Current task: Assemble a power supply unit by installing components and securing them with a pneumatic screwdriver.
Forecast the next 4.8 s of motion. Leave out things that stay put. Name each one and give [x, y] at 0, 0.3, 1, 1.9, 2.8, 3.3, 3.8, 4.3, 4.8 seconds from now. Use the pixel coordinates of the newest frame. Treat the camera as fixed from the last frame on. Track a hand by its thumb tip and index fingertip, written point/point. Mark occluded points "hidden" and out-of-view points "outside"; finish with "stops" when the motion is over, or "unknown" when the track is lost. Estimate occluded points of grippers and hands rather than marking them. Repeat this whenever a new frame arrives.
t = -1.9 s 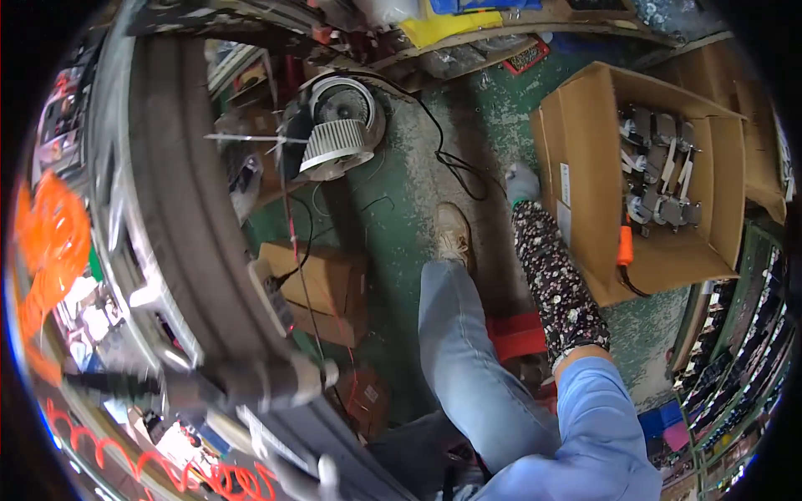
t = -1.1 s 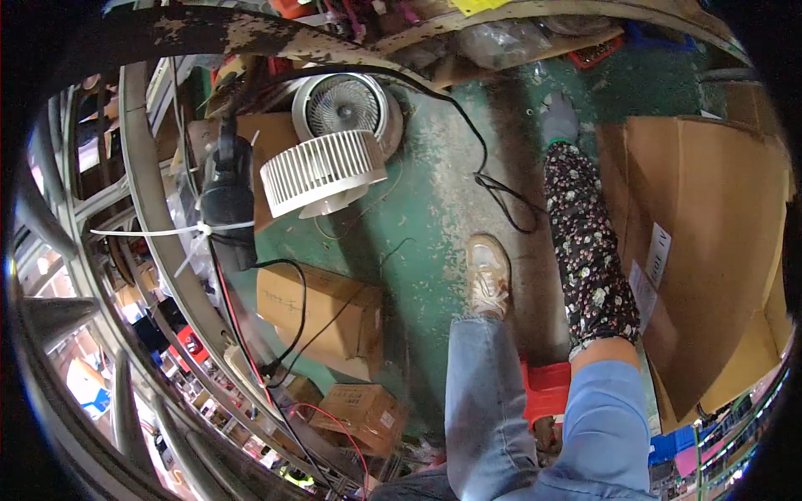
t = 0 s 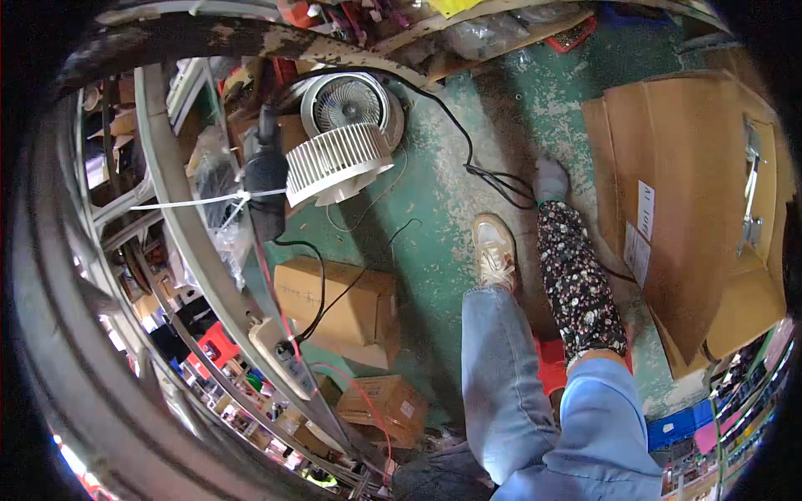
small brass screw: hidden [556, 220] hidden hidden outside outside outside outside outside
right hand: [540, 167]/[539, 161] [548, 214]/[552, 210] outside outside outside outside outside outside outside

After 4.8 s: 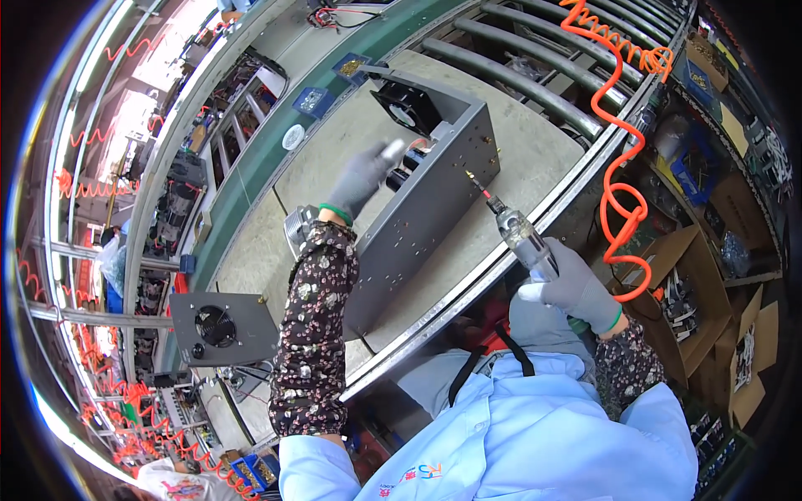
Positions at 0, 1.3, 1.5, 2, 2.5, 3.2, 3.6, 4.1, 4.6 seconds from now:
pneumatic screwdriver with red bit collar: [526, 244] [555, 206] [555, 203] [559, 201] [542, 238] [537, 234] [537, 234] [577, 159] [580, 150]
gray L-shaped chassis with fan and capacitors: [420, 213] [432, 209] [434, 208] [434, 210] [435, 212] [437, 211] [437, 213] [422, 218] [418, 224]
left hand: [396, 153]/[394, 148] [407, 181]/[411, 169] [410, 182]/[413, 169] [409, 184]/[414, 168] [413, 182]/[414, 170] [418, 177]/[415, 171] [416, 177]/[412, 169] [351, 307]/[331, 281] [364, 295]/[350, 294]
right hand: [523, 294]/[529, 256] [555, 255]/[566, 220] [557, 250]/[565, 214] [565, 243]/[559, 213] [544, 281]/[552, 250] [540, 275]/[546, 244] [536, 272]/[540, 252] [572, 169]/[588, 162] [579, 147]/[579, 156]

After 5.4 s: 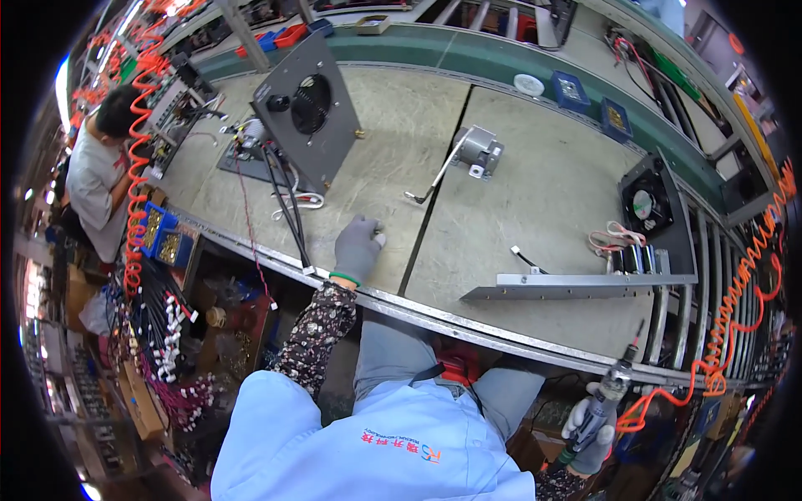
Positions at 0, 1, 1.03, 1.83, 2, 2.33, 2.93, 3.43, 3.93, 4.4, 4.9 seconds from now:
pneumatic screwdriver with red bit collar: [604, 401] [482, 386] [481, 387] [573, 384] [566, 384] [568, 381] [580, 395] [584, 407] [588, 413] [591, 403] [605, 390]
metal inductor with white winding and lead: [477, 150] [477, 150] [477, 150] [477, 150] [468, 155] [468, 154] [516, 173] [573, 276] [575, 277] [574, 275] [584, 260]
small brass screw: [378, 230] [463, 306] [463, 309] [612, 299] [602, 303] [602, 296] hidden hidden hidden hidden hidden
left hand: [380, 233]/[376, 223] [459, 297]/[474, 286] [458, 299]/[473, 288] [482, 129]/[462, 90] [469, 156]/[450, 119] [465, 162]/[447, 122] [481, 149]/[503, 166] [548, 242]/[558, 269] [556, 259]/[560, 277] [553, 254]/[557, 276] [544, 245]/[552, 241]
right hand: [610, 427]/[591, 383] [452, 429]/[483, 386] [453, 428]/[483, 386] [538, 418]/[560, 388] [538, 407]/[558, 385] [542, 403]/[559, 382] [547, 417]/[571, 402] [552, 423]/[575, 409] [551, 430]/[581, 408] [554, 419]/[585, 405] [569, 415]/[599, 395]

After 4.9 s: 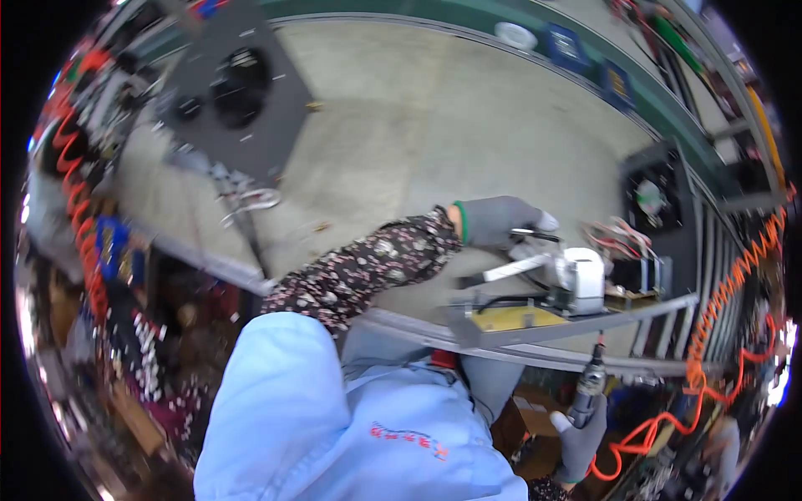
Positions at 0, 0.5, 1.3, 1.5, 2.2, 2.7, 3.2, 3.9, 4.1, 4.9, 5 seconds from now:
pneumatic screwdriver with red bit collar: [588, 392] [583, 387] [491, 393] [464, 388] [458, 387] [458, 395] [475, 399] [492, 380] [492, 367] [495, 352] [495, 352]
small brass screw: hidden hidden hidden [383, 278] [428, 327] [432, 352] [485, 365] [535, 334] [534, 322] [533, 306] [535, 306]
left hand: [534, 243]/[544, 233] [312, 220]/[308, 205] [322, 217]/[322, 208] [361, 261]/[379, 259] [408, 315]/[419, 304] [413, 335]/[415, 333] [409, 332]/[403, 330] [576, 195]/[545, 205] [556, 190]/[525, 197] [560, 206]/[539, 203] [561, 208]/[541, 206]
right hand: [551, 415]/[581, 394] [557, 411]/[576, 391] [467, 433]/[498, 399] [442, 428]/[473, 390] [437, 423]/[467, 388] [446, 426]/[479, 399] [457, 431]/[486, 398] [471, 408]/[495, 385] [469, 398]/[492, 377] [472, 382]/[493, 362] [473, 382]/[493, 362]

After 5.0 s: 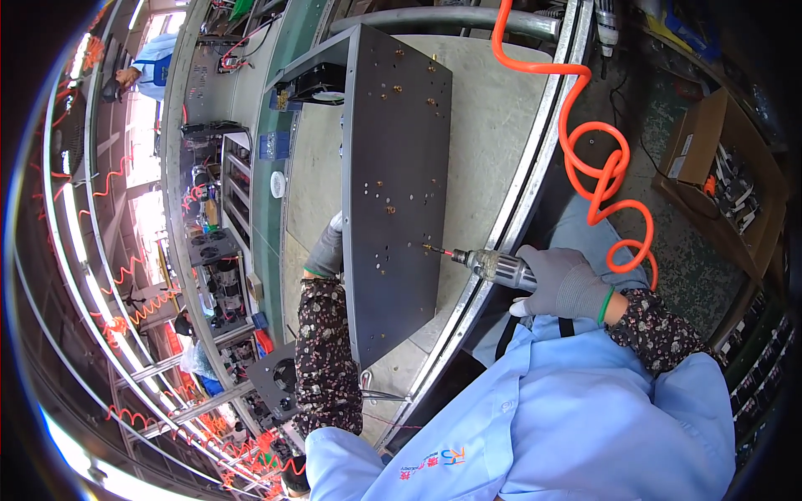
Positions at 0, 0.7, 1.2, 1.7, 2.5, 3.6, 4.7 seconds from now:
pneumatic screwdriver with red bit collar: [504, 269] [500, 265] [499, 266] [511, 267] [464, 291] [512, 266] [515, 220]
small brass screw: hidden hidden hidden hidden [354, 274] [387, 246] [417, 210]
left hand: [347, 215]/[365, 211] [344, 214]/[363, 210] [343, 212]/[363, 212] [303, 225]/[315, 212] [330, 262]/[349, 265] [317, 221]/[317, 196] [370, 205]/[385, 208]
right hand: [516, 311]/[528, 265] [521, 303]/[526, 256] [520, 306]/[523, 255] [527, 318]/[539, 261] [481, 350]/[488, 276] [521, 328]/[525, 265] [535, 261]/[539, 211]

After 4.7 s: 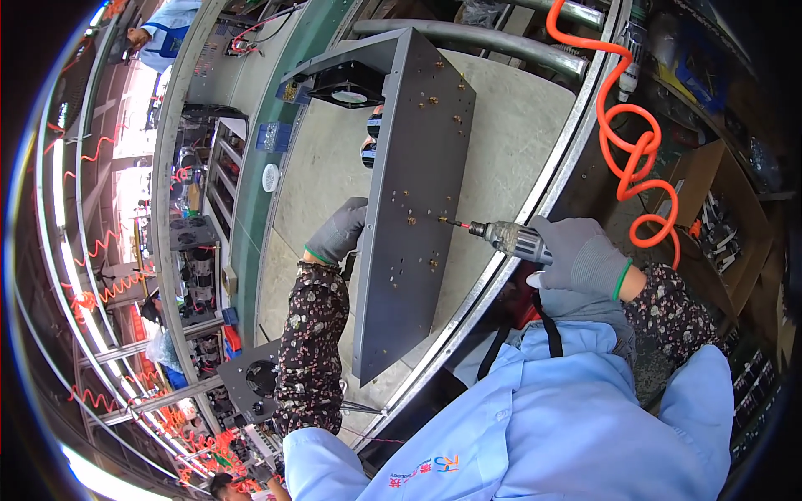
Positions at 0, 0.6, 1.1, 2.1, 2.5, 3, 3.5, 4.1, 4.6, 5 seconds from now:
pneumatic screwdriver with red bit collar: [519, 242] [526, 237] [526, 331] [497, 358] [509, 358] [523, 282] [516, 279] [513, 276] [544, 232] [537, 228]
small brass screw: hidden hidden hidden [429, 365] [426, 376] [422, 254] [417, 257] stops
left hand: [376, 209]/[388, 215] [352, 215]/[362, 206] [380, 369]/[372, 370] [413, 366]/[409, 358] [441, 378]/[429, 357] [319, 294]/[311, 267] [380, 248]/[375, 211] [382, 242]/[377, 216] [392, 249]/[380, 212] [393, 252]/[377, 210]
right hand: [535, 283]/[542, 236] [543, 280]/[548, 232] [547, 369]/[542, 319] [518, 394]/[510, 343] [540, 389]/[526, 340] [530, 335]/[541, 275] [532, 329]/[543, 273] [527, 320]/[539, 269] [551, 289]/[568, 230] [547, 284]/[560, 225]

